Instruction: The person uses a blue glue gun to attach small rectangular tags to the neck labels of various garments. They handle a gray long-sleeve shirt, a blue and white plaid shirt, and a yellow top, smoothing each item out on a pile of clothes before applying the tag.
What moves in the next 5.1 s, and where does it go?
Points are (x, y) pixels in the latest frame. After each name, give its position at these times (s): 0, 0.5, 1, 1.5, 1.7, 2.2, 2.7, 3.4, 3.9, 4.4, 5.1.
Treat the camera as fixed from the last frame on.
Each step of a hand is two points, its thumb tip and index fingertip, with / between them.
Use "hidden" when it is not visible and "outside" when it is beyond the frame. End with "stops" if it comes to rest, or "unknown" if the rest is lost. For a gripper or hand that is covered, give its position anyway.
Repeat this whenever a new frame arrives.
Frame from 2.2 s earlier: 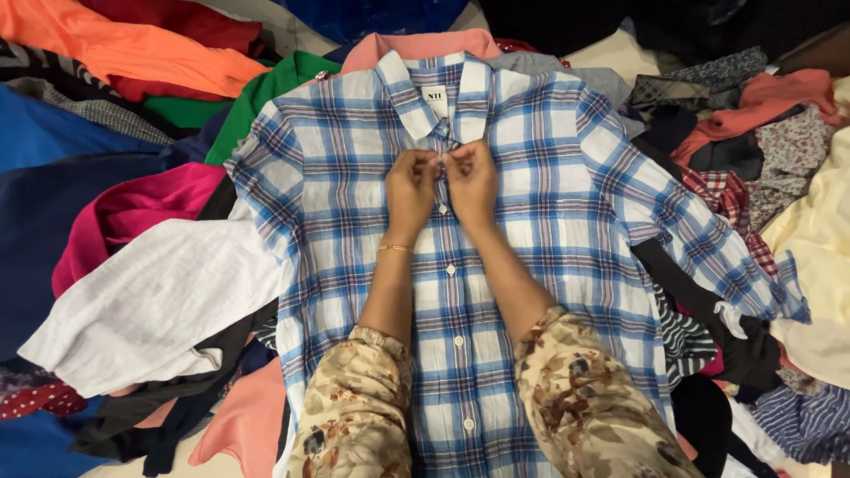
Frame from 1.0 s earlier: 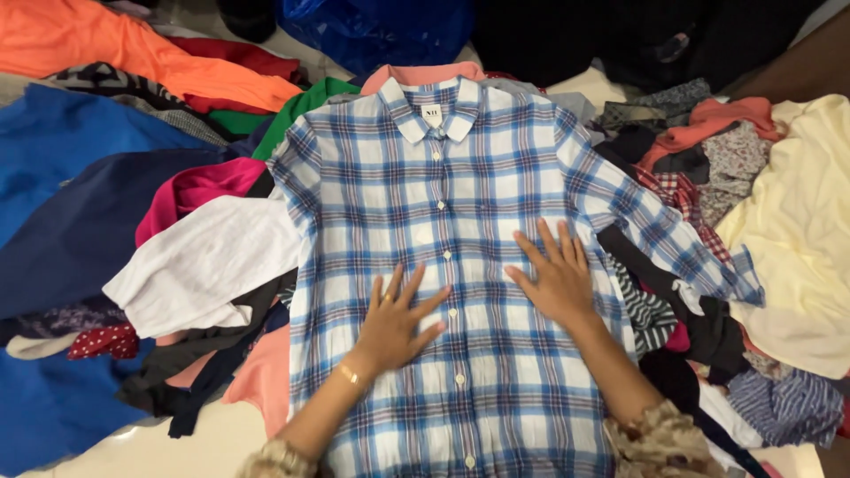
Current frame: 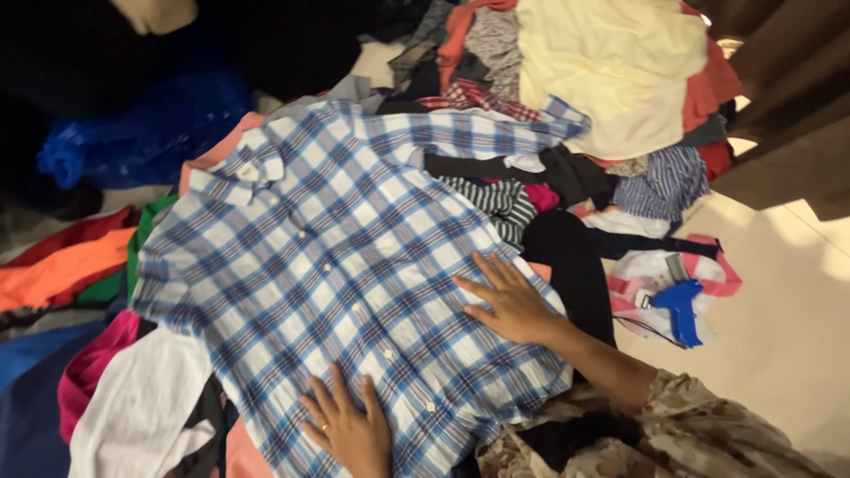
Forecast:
blue and white plaid shirt: (343, 285) (343, 285) (343, 285) (343, 285) (343, 285) (340, 263) (331, 269) stops
pale yellow top: (604, 66) (604, 66) (604, 66) (606, 48) (629, 62) (619, 127) (605, 133) (565, 187) (539, 262) (529, 261) (505, 300)
left hand: (367, 379)/(333, 368) (354, 336)/(327, 322) (472, 279)/(451, 249) (481, 261)/(459, 238) (543, 215)/(532, 188) (588, 142)/(570, 137) (564, 149)/(564, 149) (464, 228)/(473, 219) (454, 257)/(448, 266) (490, 178)/(467, 189) (393, 338)/(395, 347)
right hand: (466, 308)/(452, 275) (497, 248)/(493, 248) (657, 108)/(699, 95) (694, 68)/(697, 65) (724, 96)/(744, 82) (697, 305)/(698, 283) (664, 232)/(666, 226) (708, 211)/(716, 205) (638, 282)/(651, 289) (595, 212)/(610, 213) (655, 310)/(660, 315)

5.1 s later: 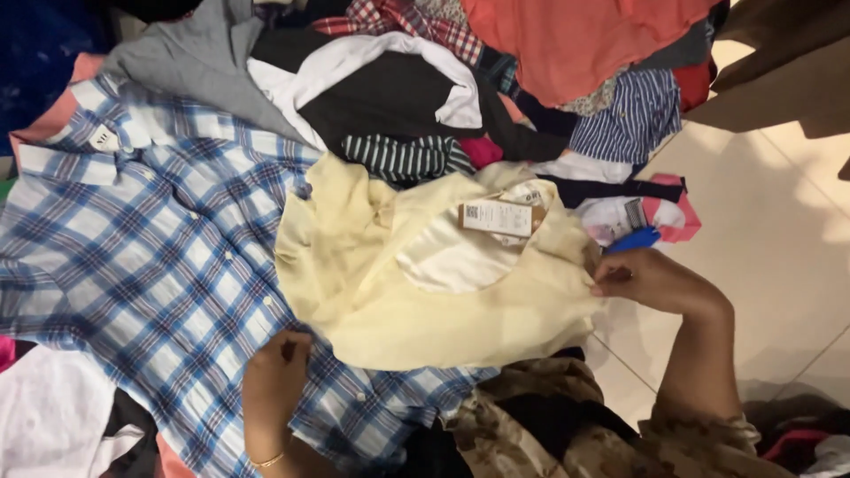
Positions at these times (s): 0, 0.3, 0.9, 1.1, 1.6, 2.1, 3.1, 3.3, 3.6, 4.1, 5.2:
pale yellow top: (438, 272) (442, 279) (442, 280) (431, 284) (427, 285) (428, 285) (431, 278) (429, 277) (429, 280) (417, 279) (434, 278)
left hand: (303, 337)/(309, 342) (388, 266)/(384, 243) (363, 232)/(376, 227) (345, 253)/(349, 262) (436, 257)/(450, 245) (440, 241)/(448, 237) (413, 213)/(422, 215) (413, 213)/(421, 215) (417, 215)/(420, 209) (514, 215)/(504, 188) (497, 198)/(499, 203)
right hand: (593, 289)/(599, 292) (576, 228)/(573, 219) (558, 243)/(562, 233) (554, 287)/(563, 283) (519, 279)/(504, 238) (521, 211)/(522, 195) (528, 204)/(532, 176) (545, 197)/(533, 177) (551, 206)/(548, 197) (552, 212)/(558, 200) (535, 235)/(535, 222)

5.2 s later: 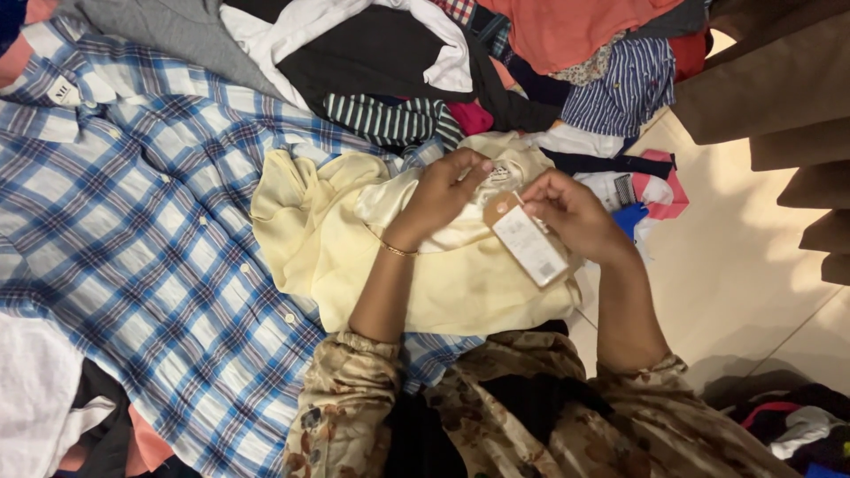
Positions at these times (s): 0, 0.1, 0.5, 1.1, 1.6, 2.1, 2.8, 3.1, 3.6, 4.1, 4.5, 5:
black and white striped tags: hidden hidden hidden (592, 230) (594, 231) (594, 215) (593, 218) (599, 209) (596, 212) (596, 215) (592, 200) (605, 194)
left hand: (489, 167)/(491, 173) (487, 167)/(488, 173) (470, 160)/(475, 169) (463, 160)/(468, 171) stops
right hand: (527, 207)/(526, 193) (523, 217)/(524, 196) (625, 180)/(622, 176) (601, 224)/(603, 211) (594, 229)/(596, 223) (593, 222)/(607, 203) (586, 227)/(600, 213) (598, 214)/(605, 201) (614, 202)/(608, 192) (611, 201)/(619, 196) (575, 208)/(600, 183) (595, 209)/(610, 183)

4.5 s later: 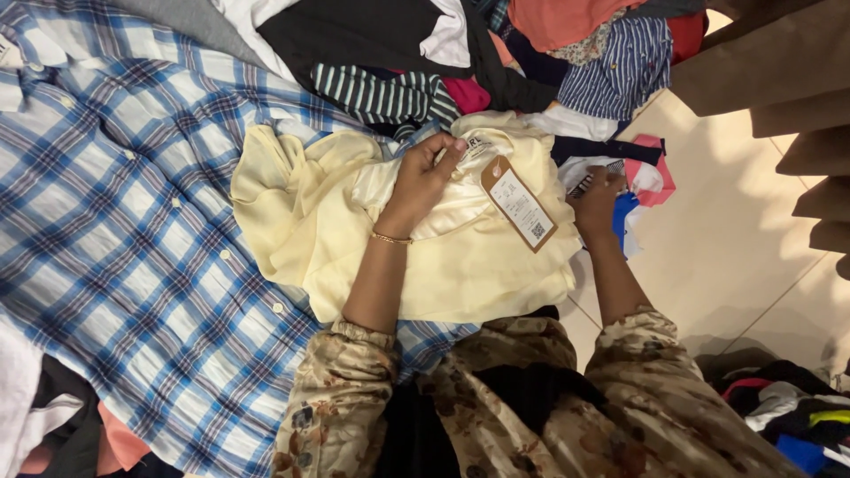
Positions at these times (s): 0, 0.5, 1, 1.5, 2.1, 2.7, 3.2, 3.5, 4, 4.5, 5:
black and white striped tags: (583, 186) (595, 181) (599, 186) (615, 201) (565, 169) (491, 166) (500, 170) (501, 166) (501, 160) (500, 160) (523, 159)
left hand: (458, 142)/(462, 154) (457, 142)/(462, 154) (458, 141)/(462, 154) (458, 141)/(460, 155) (480, 167)/(468, 159) (467, 164)/(469, 175) (483, 180)/(476, 176) (479, 177)/(476, 172) (473, 174)/(470, 171) (471, 175)/(468, 170) (467, 169)/(465, 160)
right hand: (566, 194)/(591, 169) (585, 195)/(601, 170) (587, 189)/(601, 177) (631, 170)/(643, 160) (597, 127)/(607, 114) (524, 126)/(531, 120) (524, 122)/(530, 122) (492, 142)/(524, 120) (617, 173)/(625, 142) (515, 173)/(527, 161) (548, 159)/(567, 166)

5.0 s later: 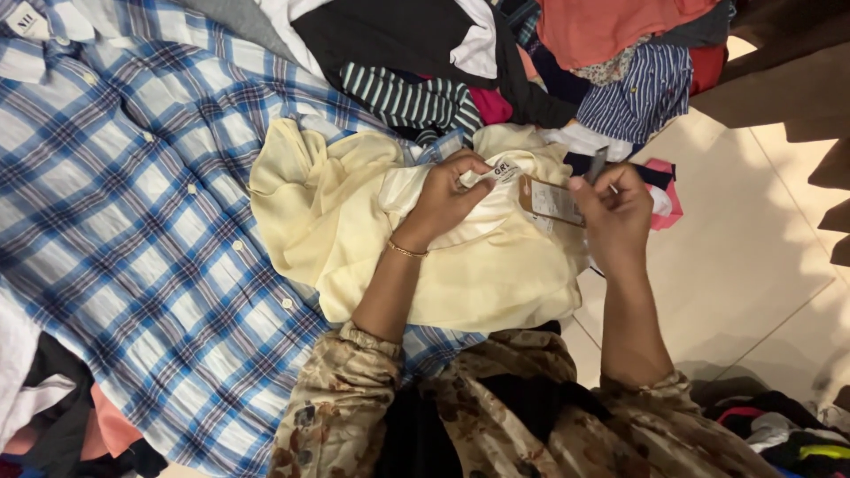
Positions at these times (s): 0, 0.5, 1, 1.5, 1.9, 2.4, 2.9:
black and white striped tags: (549, 178) (570, 179) (577, 247) (533, 194) (535, 198) (520, 197) (516, 198)
right hand: (576, 181)/(595, 189) (578, 194)/(569, 177) (583, 242)/(571, 239) (540, 190)/(542, 161) (546, 198)/(546, 168) (529, 196)/(527, 167) (522, 197)/(516, 171)

